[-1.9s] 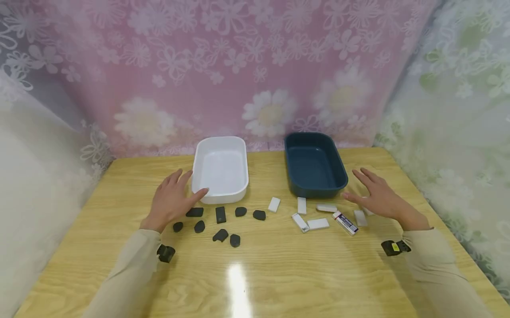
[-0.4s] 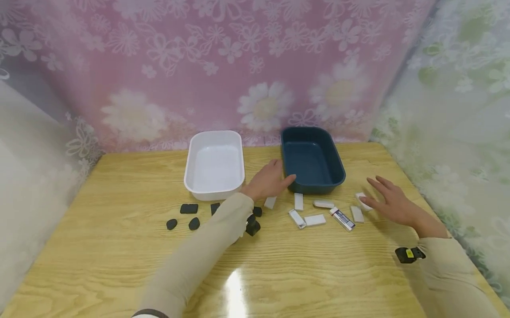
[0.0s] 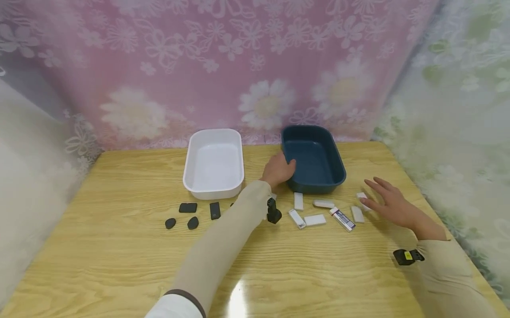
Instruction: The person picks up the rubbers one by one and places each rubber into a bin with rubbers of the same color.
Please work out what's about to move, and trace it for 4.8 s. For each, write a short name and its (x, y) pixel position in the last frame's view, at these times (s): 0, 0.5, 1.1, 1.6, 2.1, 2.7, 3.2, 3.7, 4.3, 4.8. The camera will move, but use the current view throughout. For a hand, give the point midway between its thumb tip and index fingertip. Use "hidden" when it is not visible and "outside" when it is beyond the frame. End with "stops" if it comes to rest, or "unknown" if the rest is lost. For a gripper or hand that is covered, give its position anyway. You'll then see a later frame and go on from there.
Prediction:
white rectangular eraser: (363, 201) (363, 201) (363, 201) (362, 197) (363, 197) (362, 170) (328, 155) (309, 163) (305, 169) (308, 169)
right hand: (369, 190) (373, 194) (373, 195) (365, 199) (366, 200) (365, 172) (332, 157) (315, 164) (312, 165) (318, 162)

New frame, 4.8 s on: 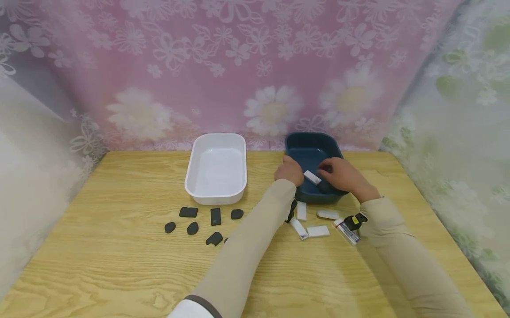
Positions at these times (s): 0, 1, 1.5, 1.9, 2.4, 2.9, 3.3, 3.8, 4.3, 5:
off-white eraser: (363, 227) (363, 227) (363, 227) (362, 224) (362, 221) (367, 181) (340, 165) (325, 164) (317, 167) (317, 170)
right hand: (323, 171) (366, 192) (363, 221) (366, 225) (366, 225) (371, 182) (345, 168) (331, 166) (324, 168) (324, 172)

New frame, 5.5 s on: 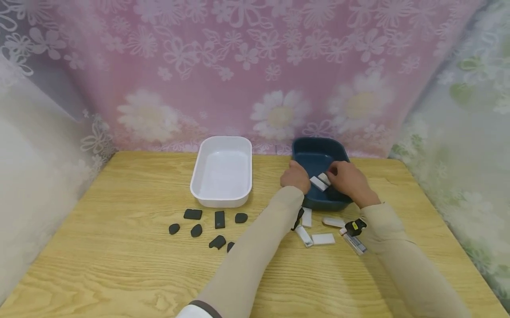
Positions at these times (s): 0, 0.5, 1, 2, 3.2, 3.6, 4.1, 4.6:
white eraser in blue printed sleeve: (354, 241) (354, 241) (354, 241) (350, 235) (349, 184) (336, 178) (329, 189) (328, 192)
right hand: (333, 173) (357, 177) (374, 198) (353, 240) (354, 186) (339, 180) (333, 191) (332, 194)

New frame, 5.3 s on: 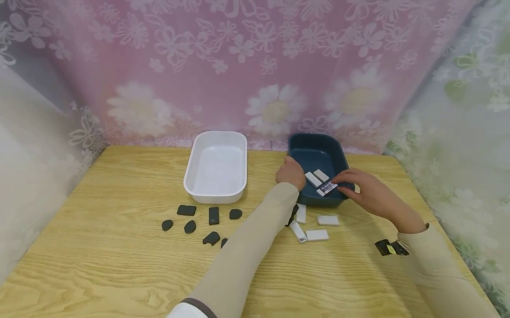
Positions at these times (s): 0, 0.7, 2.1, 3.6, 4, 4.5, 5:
white rounded eraser: (328, 220) (328, 220) (331, 176) (309, 184) stops
right hand: (340, 188) (339, 218) (337, 180) (313, 179) (328, 182) (330, 213) (322, 237)

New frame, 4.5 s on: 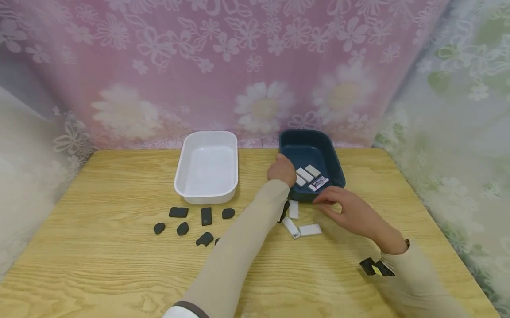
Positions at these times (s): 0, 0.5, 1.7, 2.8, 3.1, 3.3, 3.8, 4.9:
white rectangular eraser: (310, 230) (310, 230) (309, 184) (302, 189) stops
left hand: (291, 166) (291, 166) (290, 165) (290, 165) (289, 165) (289, 165) (287, 167) (298, 234)
right hand: (321, 208) (314, 231) (314, 185) (321, 164) (334, 145) (335, 146) stops

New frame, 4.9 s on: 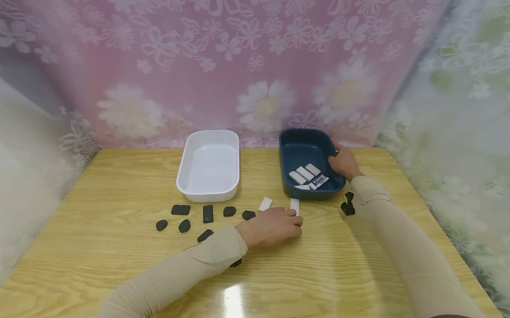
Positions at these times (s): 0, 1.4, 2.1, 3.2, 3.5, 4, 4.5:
long white eraser with marked tip: hidden hidden (303, 179) (291, 178) stops
left hand: (299, 233) (312, 172) (302, 181) (270, 180) (271, 202) stops

